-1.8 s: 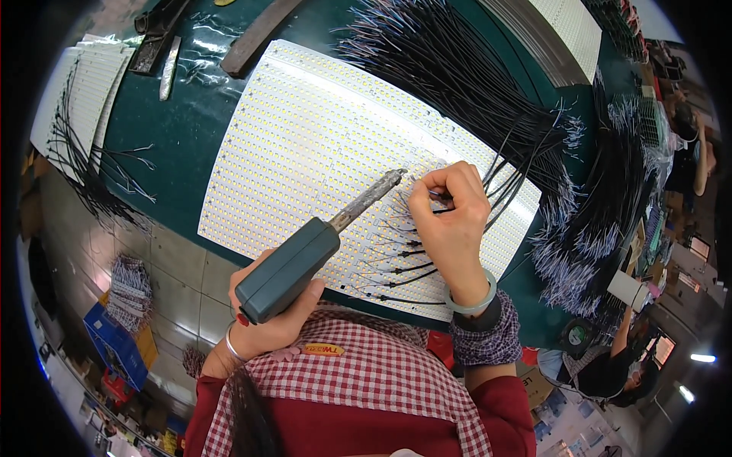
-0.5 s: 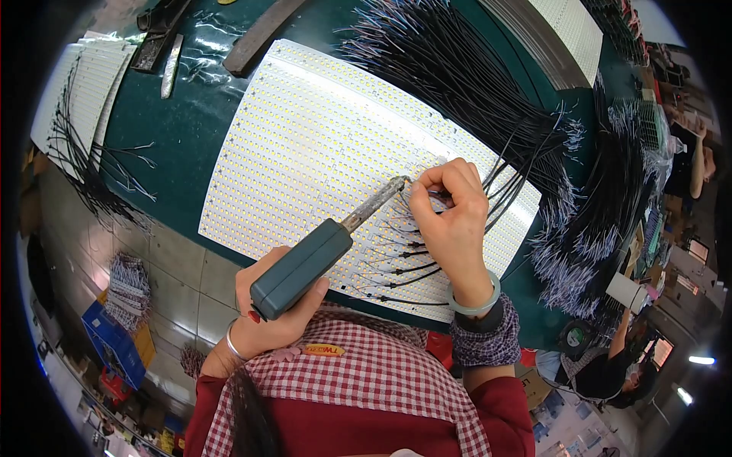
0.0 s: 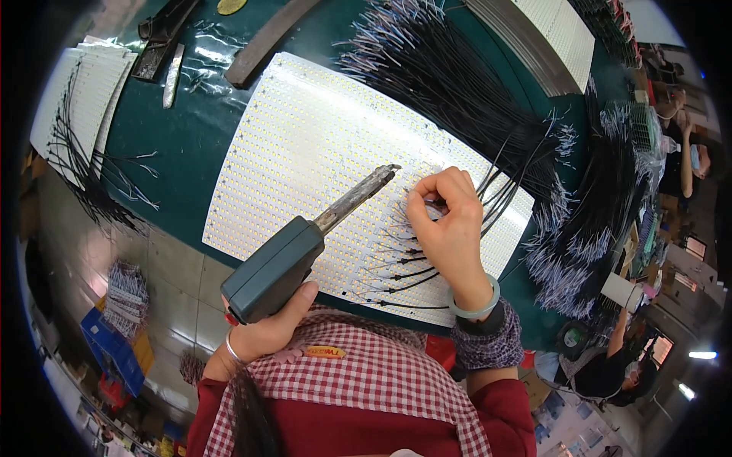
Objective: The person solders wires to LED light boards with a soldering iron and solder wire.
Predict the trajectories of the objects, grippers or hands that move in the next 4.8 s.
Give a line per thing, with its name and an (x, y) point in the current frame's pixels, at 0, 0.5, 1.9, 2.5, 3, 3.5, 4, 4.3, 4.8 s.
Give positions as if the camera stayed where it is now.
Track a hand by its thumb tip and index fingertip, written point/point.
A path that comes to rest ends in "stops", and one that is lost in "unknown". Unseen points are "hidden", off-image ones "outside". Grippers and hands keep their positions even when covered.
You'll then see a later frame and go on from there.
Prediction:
dark green soldering gun: (292, 251) (259, 235) (313, 244) (332, 245) (319, 243) (329, 244) (319, 244) stops
black two-core lead wire: hidden (495, 101) (500, 195) stops
left hand: (311, 297)/(302, 260) (287, 275)/(270, 243) (322, 282)/(316, 261) (331, 280)/(329, 265) (326, 280)/(322, 259) (331, 278)/(327, 263) (327, 280)/(322, 261) stops
right hand: (415, 195)/(421, 197) (427, 63)/(428, 59) (423, 187)/(428, 188) stops

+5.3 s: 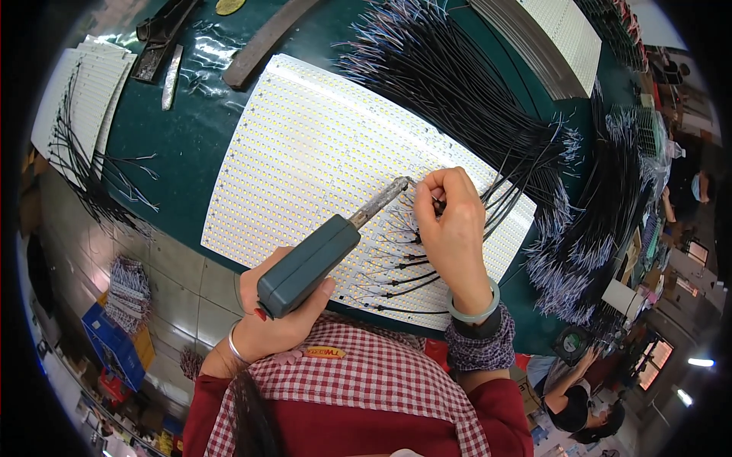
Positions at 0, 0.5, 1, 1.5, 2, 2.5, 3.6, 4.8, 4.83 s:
dark green soldering gun: (326, 249) (312, 251) (300, 247) (290, 248) (303, 240) (321, 234) (325, 235) (332, 231) (333, 231)
left hand: (327, 285)/(324, 268) (323, 288)/(317, 269) (312, 292)/(303, 265) (311, 291)/(300, 262) (319, 288)/(310, 256) (331, 279)/(324, 255) (332, 274)/(327, 252) (338, 270)/(330, 254) (339, 270)/(331, 255)
right hand: (420, 189)/(428, 188) (419, 188)/(428, 188) (420, 189)/(427, 187) (419, 203)/(423, 196) (442, 176)/(441, 178) (431, 178)/(435, 180) (430, 176)/(434, 176) stops

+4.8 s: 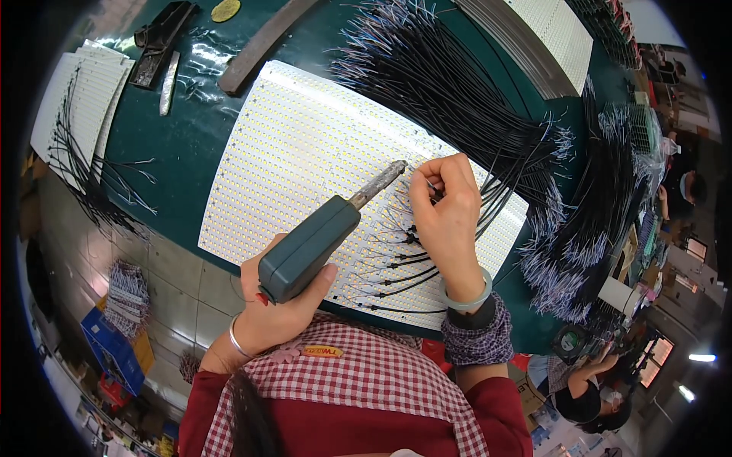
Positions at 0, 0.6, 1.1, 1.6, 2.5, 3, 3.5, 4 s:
dark green soldering gun: (326, 232) (311, 239) (302, 239) (267, 226) (252, 206) (269, 215) (273, 202) (128, 216)
black two-core lead wire: hidden hidden hidden hidden (582, 161) (548, 187) (527, 236) (527, 236)
left hand: (332, 270)/(324, 256) (323, 278)/(315, 258) (318, 284)/(307, 255) (294, 270)/(278, 235) (283, 248)/(266, 226) (298, 255)/(284, 222) (293, 246)/(276, 219) (172, 267)/(135, 221)
right hand: (419, 174)/(424, 176) (419, 173)/(423, 175) (417, 173)/(424, 173) (454, 154)/(453, 143) (412, 61)/(420, 63) (438, 157)/(435, 147) (495, 158)/(482, 139) unknown

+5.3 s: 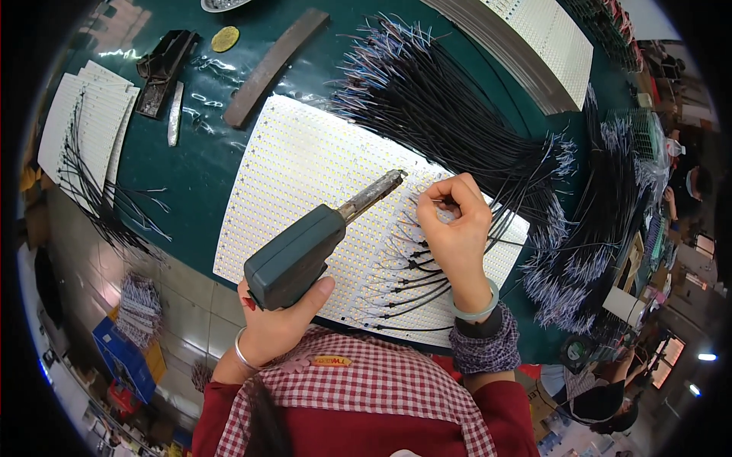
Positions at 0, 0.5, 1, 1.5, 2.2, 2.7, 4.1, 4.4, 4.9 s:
dark green soldering gun: (312, 240) (320, 245) (333, 249) (340, 250) (328, 246) (333, 248) (247, 222) (227, 228) (250, 224)
black two-core lead wire: hidden hidden hidden hidden hidden hidden hidden (465, 158) (487, 182)
left hand: (328, 284)/(315, 254) (333, 287)/(322, 262) (339, 286)/(333, 269) (341, 286)/(337, 268) (340, 284)/(332, 270) (340, 285)/(334, 270) (281, 258)/(262, 230) (259, 258)/(240, 233) (280, 260)/(262, 236)
right hand: (424, 199)/(429, 198) (424, 199)/(431, 201) (427, 198)/(433, 200) (427, 197)/(433, 200) (424, 194)/(434, 192) (424, 192)/(433, 191) (427, 171)/(433, 158) (370, 128)/(372, 123) (399, 121)/(398, 116)

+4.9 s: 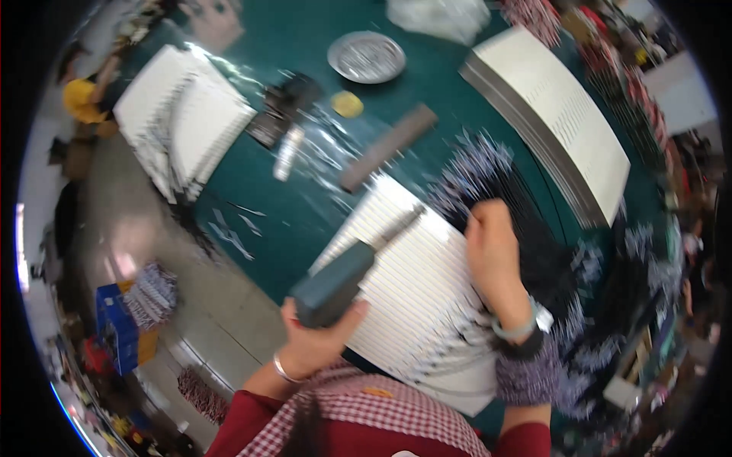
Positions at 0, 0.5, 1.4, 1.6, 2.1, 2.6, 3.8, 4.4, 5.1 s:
dark green soldering gun: (345, 273) (389, 280) (399, 294) (405, 296) (409, 299) (415, 301) (407, 297) (413, 300) (372, 285)
black two-core lead wire: (528, 280) (554, 314) (539, 306) (538, 307) (537, 307) (536, 308) (535, 308) stops
left hand: (363, 308)/(353, 285) (398, 315)/(391, 295) (407, 326)/(399, 315) (411, 329)/(403, 316) (412, 329)/(409, 314) (413, 329)/(411, 315) (410, 331)/(405, 315) (412, 330)/(409, 317) (386, 325)/(380, 301)
right hand: (474, 221)/(474, 217) (514, 267)/(514, 265) (484, 274)/(486, 276) (488, 274)/(489, 277) (488, 276)/(489, 278) (488, 276)/(488, 278) (485, 272)/(489, 275) stops

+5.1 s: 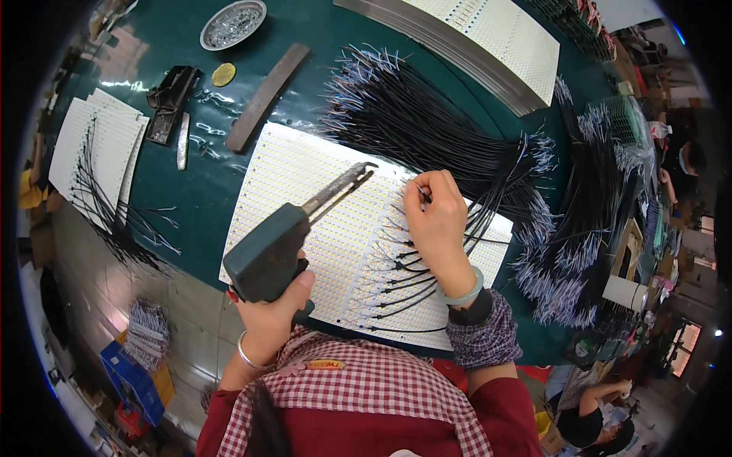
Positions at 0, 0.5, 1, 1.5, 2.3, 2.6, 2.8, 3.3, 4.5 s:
dark green soldering gun: (280, 238) (186, 270) (163, 321) (162, 334) (141, 364) (110, 391) (96, 393) (114, 390) (102, 289)
white LED light board: (355, 235) (355, 235) (356, 227) (353, 211) hidden hidden hidden (416, 350) (354, 347)
left hand: (309, 275)/(296, 252) (218, 286)/(207, 268) (191, 324)/(181, 316) (184, 334)/(176, 327) (167, 369)/(155, 359) (137, 392)/(118, 382) (135, 404)/(95, 378) (158, 398)/(126, 378) (140, 288)/(119, 258)
right hand: (410, 184)/(417, 186) (445, 189)/(448, 181) (337, 173)/(337, 128) (345, 149)/(344, 93) unknown

